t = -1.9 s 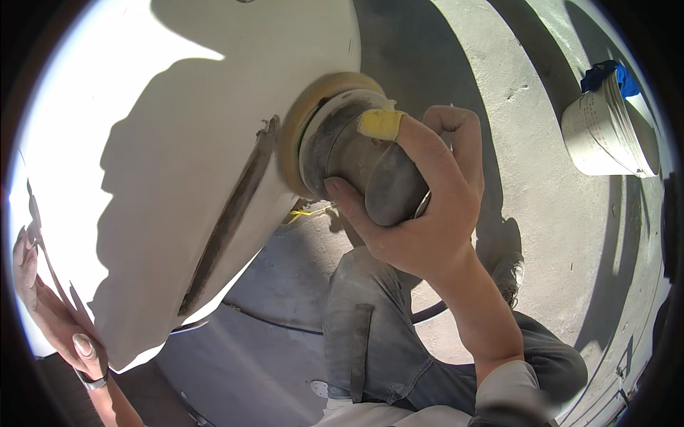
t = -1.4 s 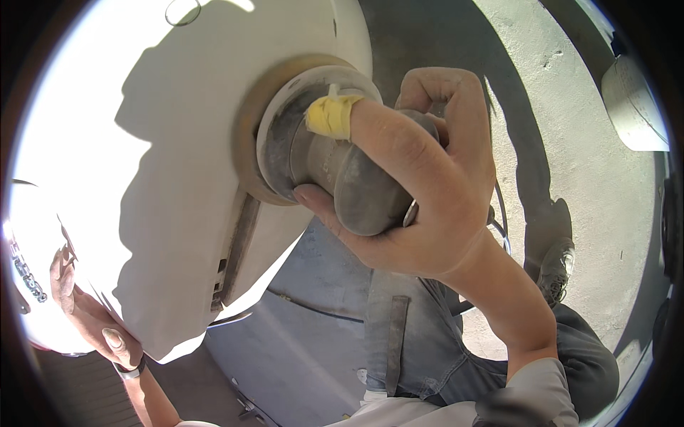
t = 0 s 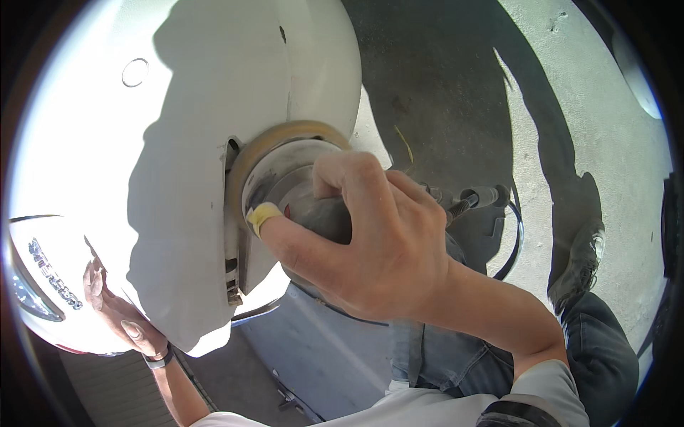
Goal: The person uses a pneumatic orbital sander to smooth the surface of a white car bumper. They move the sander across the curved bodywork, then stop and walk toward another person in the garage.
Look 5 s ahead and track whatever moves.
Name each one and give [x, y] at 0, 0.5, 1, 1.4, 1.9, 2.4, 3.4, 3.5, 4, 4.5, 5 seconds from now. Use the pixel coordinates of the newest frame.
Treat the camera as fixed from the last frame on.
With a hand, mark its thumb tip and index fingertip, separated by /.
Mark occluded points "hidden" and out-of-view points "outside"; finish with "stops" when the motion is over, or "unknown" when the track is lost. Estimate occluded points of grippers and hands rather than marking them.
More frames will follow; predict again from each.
gray pneumatic orbital sander: [299, 197] [303, 240] [313, 240] [301, 264] [313, 212] [312, 135] [316, 12] [306, 85] [331, 2] [340, 51] outside
left hand: [126, 328]/[92, 271] [125, 328]/[91, 265] [124, 328]/[85, 262] [123, 324]/[88, 260] [124, 326]/[92, 267] [129, 329]/[99, 277] [129, 321]/[104, 275] [128, 325]/[101, 277] [129, 321]/[103, 279] [132, 327]/[109, 284] [127, 321]/[104, 279]
right hand: [298, 229]/[278, 218] [304, 267]/[289, 271] [314, 268]/[295, 268] [294, 295]/[289, 296] [317, 249]/[289, 243] [327, 170]/[301, 134] [312, 55]/outside [299, 99]/[311, 10] [322, 16]/outside [336, 84]/[348, 16] outside

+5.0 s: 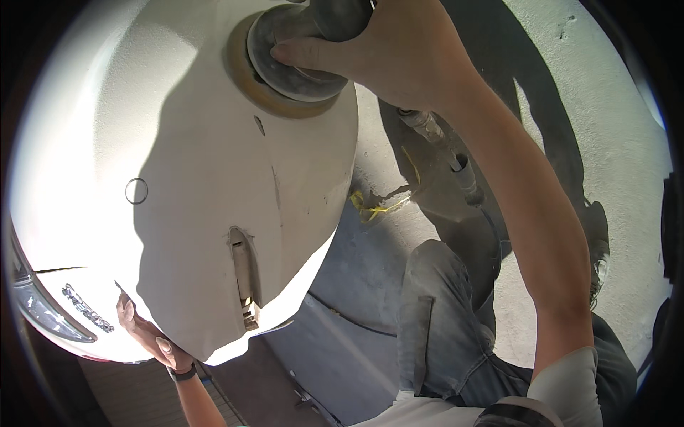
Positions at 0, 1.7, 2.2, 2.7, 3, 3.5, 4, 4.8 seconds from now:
gray pneumatic orbital sander: [302, 41] [236, 90] [172, 150] [164, 104] [123, 205] [313, 205] [325, 185] [317, 245]
left hand: [156, 339]/[131, 301] [162, 342]/[129, 300] [169, 341]/[130, 300] [167, 340]/[131, 298] [165, 341]/[131, 297] [160, 343]/[127, 296] [152, 344]/[117, 297] [147, 338]/[115, 298]
right hand: [288, 85]/[309, 27] [278, 122]/[259, 65] [231, 160]/[193, 104] [173, 132]/[164, 79] [152, 212]/[152, 179] [332, 242]/[310, 220] [316, 213]/[331, 175] [320, 272]/[319, 265]

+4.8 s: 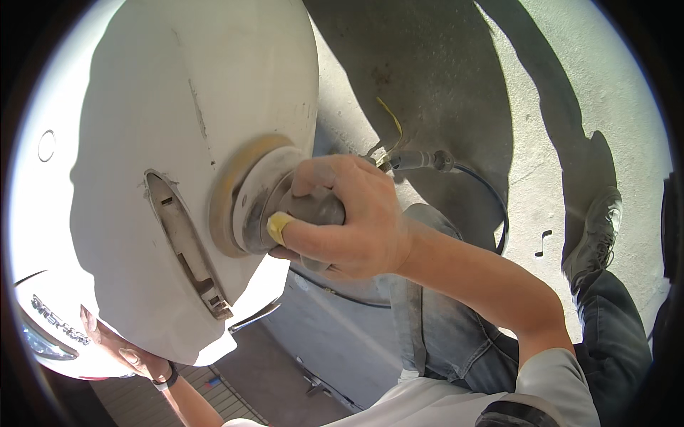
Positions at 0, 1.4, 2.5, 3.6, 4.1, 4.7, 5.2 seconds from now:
gray pneumatic orbital sander: [280, 203] [317, 205] [325, 161] [317, 224] [333, 151] [329, 160] [339, 180]
left hand: [121, 346]/[88, 306] [124, 340]/[97, 325] [146, 335]/[103, 318] [141, 338]/[102, 321] [133, 335]/[95, 315] [132, 329]/[100, 322] [134, 339]/[101, 336]
right hand: [291, 239]/[283, 226] [307, 220]/[337, 173] [326, 153]/[341, 148] [313, 207]/[323, 210] [330, 150]/[347, 145] [340, 142]/[325, 157] [346, 143]/[330, 161]

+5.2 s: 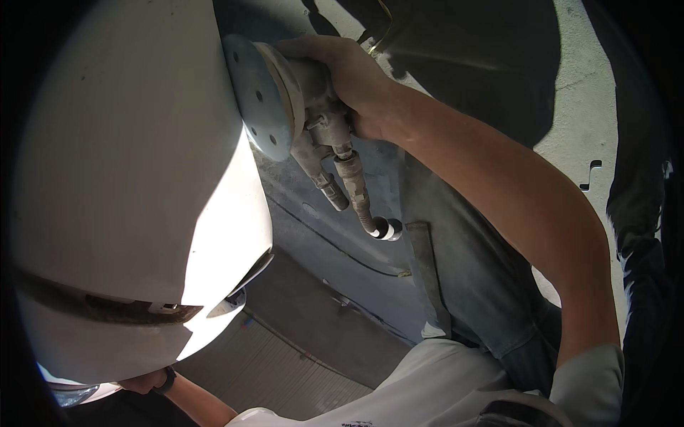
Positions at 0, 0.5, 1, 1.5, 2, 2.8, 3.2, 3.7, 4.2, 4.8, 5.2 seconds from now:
gray pneumatic orbital sander: [291, 96] [283, 206] outside hidden outside outside hidden hidden hidden hidden hidden
left hand: [135, 346]/[107, 359] [137, 337]/[100, 346] [134, 343]/[96, 349] [130, 353]/[100, 337] [134, 334]/[113, 336] [188, 348]/[147, 339] [197, 340]/[165, 333] [195, 346]/[164, 343] [191, 333]/[160, 337] [165, 335]/[134, 338] [166, 340]/[129, 340]
right hand: [285, 41]/[272, 73] [283, 174]/[293, 193] [183, 2]/outside unknown

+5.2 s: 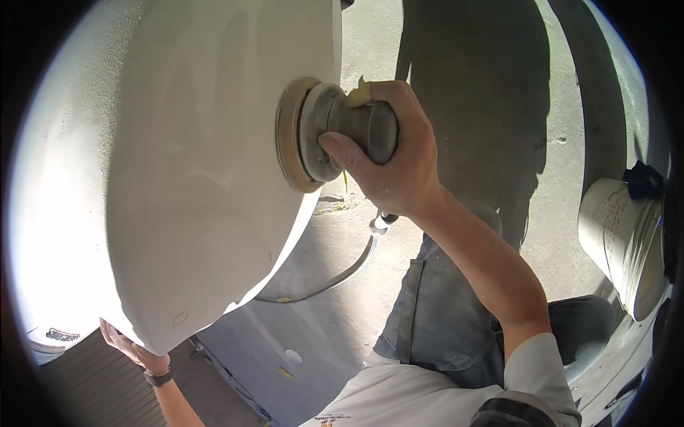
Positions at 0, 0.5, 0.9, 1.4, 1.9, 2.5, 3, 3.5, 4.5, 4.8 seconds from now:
gray pneumatic orbital sander: [337, 132] [332, 99] [328, 125] [323, 74] outside [342, 106] [345, 103] [339, 20] [331, 58] [329, 183]
left hand: [149, 331]/[114, 320] [132, 333]/[98, 334] unknown
right hand: [321, 161]/[351, 111] [314, 134]/[342, 90] [320, 155]/[337, 118] [322, 98]/[334, 68] [317, 4]/outside [329, 129]/[348, 91] [330, 117]/[349, 85] [334, 24]/[346, 22] [334, 49]/[338, 51] [324, 185]/[334, 171]

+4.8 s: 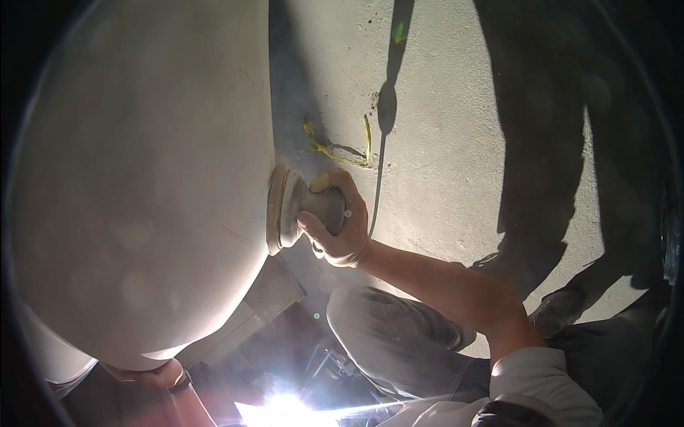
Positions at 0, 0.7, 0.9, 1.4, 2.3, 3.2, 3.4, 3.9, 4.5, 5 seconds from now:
gray pneumatic orbital sander: [303, 208] [301, 66] [299, 238] outside [177, 13] [109, 53] [130, 28] [152, 27] [154, 16] outside
left hand: [138, 364]/[103, 344] [130, 368]/[103, 341] [136, 375]/[102, 348] [148, 347]/[110, 333] [155, 353]/[116, 342] [161, 357]/[121, 343] [163, 358]/[123, 345] [157, 349]/[122, 350] [158, 353]/[125, 347] [160, 358]/[126, 347]
right hand: [294, 216]/[317, 184] [290, 83]/[318, 48] [294, 247]/[313, 209] outside [169, 24]/outside [127, 85]/[116, 10] [134, 67]/outside [153, 64]/outside unknown

